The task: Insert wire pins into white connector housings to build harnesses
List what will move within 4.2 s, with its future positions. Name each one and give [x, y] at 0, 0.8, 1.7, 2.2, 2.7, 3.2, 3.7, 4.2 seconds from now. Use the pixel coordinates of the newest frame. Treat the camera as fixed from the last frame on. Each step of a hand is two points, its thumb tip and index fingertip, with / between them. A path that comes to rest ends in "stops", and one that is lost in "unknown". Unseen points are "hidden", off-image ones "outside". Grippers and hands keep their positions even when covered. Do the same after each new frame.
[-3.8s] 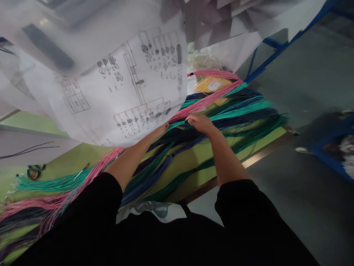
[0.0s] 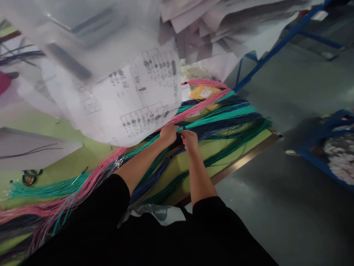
teal wire bundle: [181, 129] [126, 160] hidden hidden hidden hidden hidden hidden
left hand: [176, 132]/[180, 129] outside/[28, 259] outside outside outside outside outside outside
right hand: [181, 131]/[184, 135] [106, 172]/[109, 168] outside [35, 263]/[35, 264] outside/[33, 262] outside outside outside

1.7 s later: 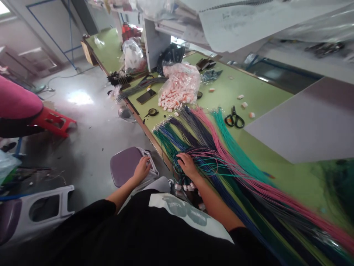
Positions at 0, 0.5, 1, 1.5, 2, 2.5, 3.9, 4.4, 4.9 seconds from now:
white connector housing: hidden hidden hidden [156, 119] [161, 123] [163, 126] [167, 126] stops
dark green wire: hidden hidden hidden hidden [167, 142] [170, 148] [169, 131] stops
left hand: [149, 163]/[151, 159] [164, 114]/[167, 112] [166, 110]/[168, 108] [155, 119]/[159, 118] [160, 124]/[164, 122] [159, 127]/[166, 125] [163, 127]/[170, 126] [165, 128]/[168, 129] [164, 129]/[169, 129]
right hand: [178, 160]/[174, 157] [183, 161]/[179, 159] [184, 159]/[182, 158] [168, 150]/[169, 152] [167, 146]/[168, 147] [168, 149]/[169, 153] [169, 131]/[168, 133] stops

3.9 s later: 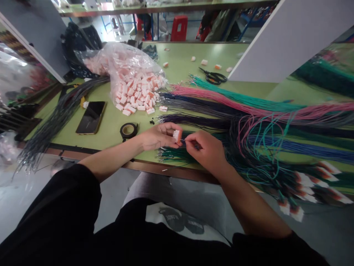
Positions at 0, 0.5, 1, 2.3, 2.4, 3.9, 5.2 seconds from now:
white connector housing: [177, 135] [179, 138] [178, 139] [173, 151] [173, 149] [174, 143] [173, 158]
blue wire: hidden hidden hidden [184, 140] [201, 142] [182, 146] hidden
left hand: [177, 143]/[180, 131] [180, 141]/[181, 138] [181, 144]/[180, 137] [171, 160]/[179, 150] [171, 156]/[180, 146] [174, 151]/[180, 142] [171, 165]/[181, 158]
right hand: [188, 140]/[185, 144] [186, 142]/[182, 144] [184, 143]/[181, 148] [192, 141]/[188, 141] [202, 141]/[202, 148] [186, 148]/[185, 152] [200, 126]/[199, 127]

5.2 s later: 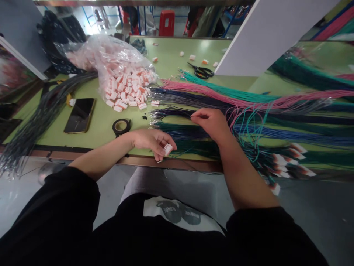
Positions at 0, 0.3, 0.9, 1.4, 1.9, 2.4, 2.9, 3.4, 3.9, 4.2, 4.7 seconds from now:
white connector housing: [168, 149] [169, 140] [169, 132] [170, 132] [170, 133] [170, 134] [170, 135] [171, 137] [169, 134] stops
dark purple wire: [191, 117] [188, 114] [181, 131] [179, 135] [175, 135] [175, 136] [175, 137] hidden hidden hidden hidden
grey wire: hidden hidden hidden hidden hidden hidden hidden [196, 107] [172, 127] [178, 132] [176, 134]
left hand: [166, 156]/[175, 149] [168, 148]/[176, 140] [170, 140]/[176, 130] [170, 140]/[176, 130] [173, 140]/[178, 132] [173, 140]/[176, 133] [175, 142]/[178, 137] [173, 144]/[177, 139] [171, 141]/[174, 133] [171, 141]/[175, 132] [171, 140]/[174, 130]
right hand: [192, 118]/[190, 119] [189, 118]/[185, 114] [183, 131]/[183, 134] [183, 135]/[183, 138] [177, 137]/[177, 141] [176, 137]/[177, 142] [177, 140]/[179, 144] [196, 107]/[195, 108] [174, 127]/[172, 129] [182, 130]/[182, 134] [180, 131]/[182, 137]

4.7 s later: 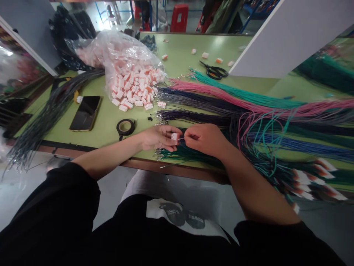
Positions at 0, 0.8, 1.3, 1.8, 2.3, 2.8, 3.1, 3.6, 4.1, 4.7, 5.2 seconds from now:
grey wire: hidden hidden [198, 101] [177, 122] [183, 134] [183, 137] [183, 137] [182, 137] [181, 136] hidden hidden
pink wire: hidden hidden hidden hidden hidden hidden hidden hidden hidden [204, 93] [216, 88]
right hand: [186, 136]/[188, 142] [182, 139]/[182, 143] [198, 104]/[196, 107] [180, 124]/[178, 120] [187, 134]/[186, 136] [188, 136]/[188, 140] [188, 136]/[187, 140] [184, 137]/[185, 141] [180, 137]/[181, 142] [207, 98]/[201, 100] [205, 100]/[203, 96]

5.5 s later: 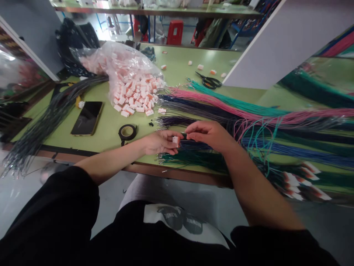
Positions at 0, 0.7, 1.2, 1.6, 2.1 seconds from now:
pink wire: [186, 134] [184, 139] [183, 140] [182, 139] [180, 140]
right hand: [186, 135]/[183, 134] [188, 139]/[186, 142] [187, 139]/[185, 143] [184, 140]/[181, 143] [182, 141]/[179, 144]

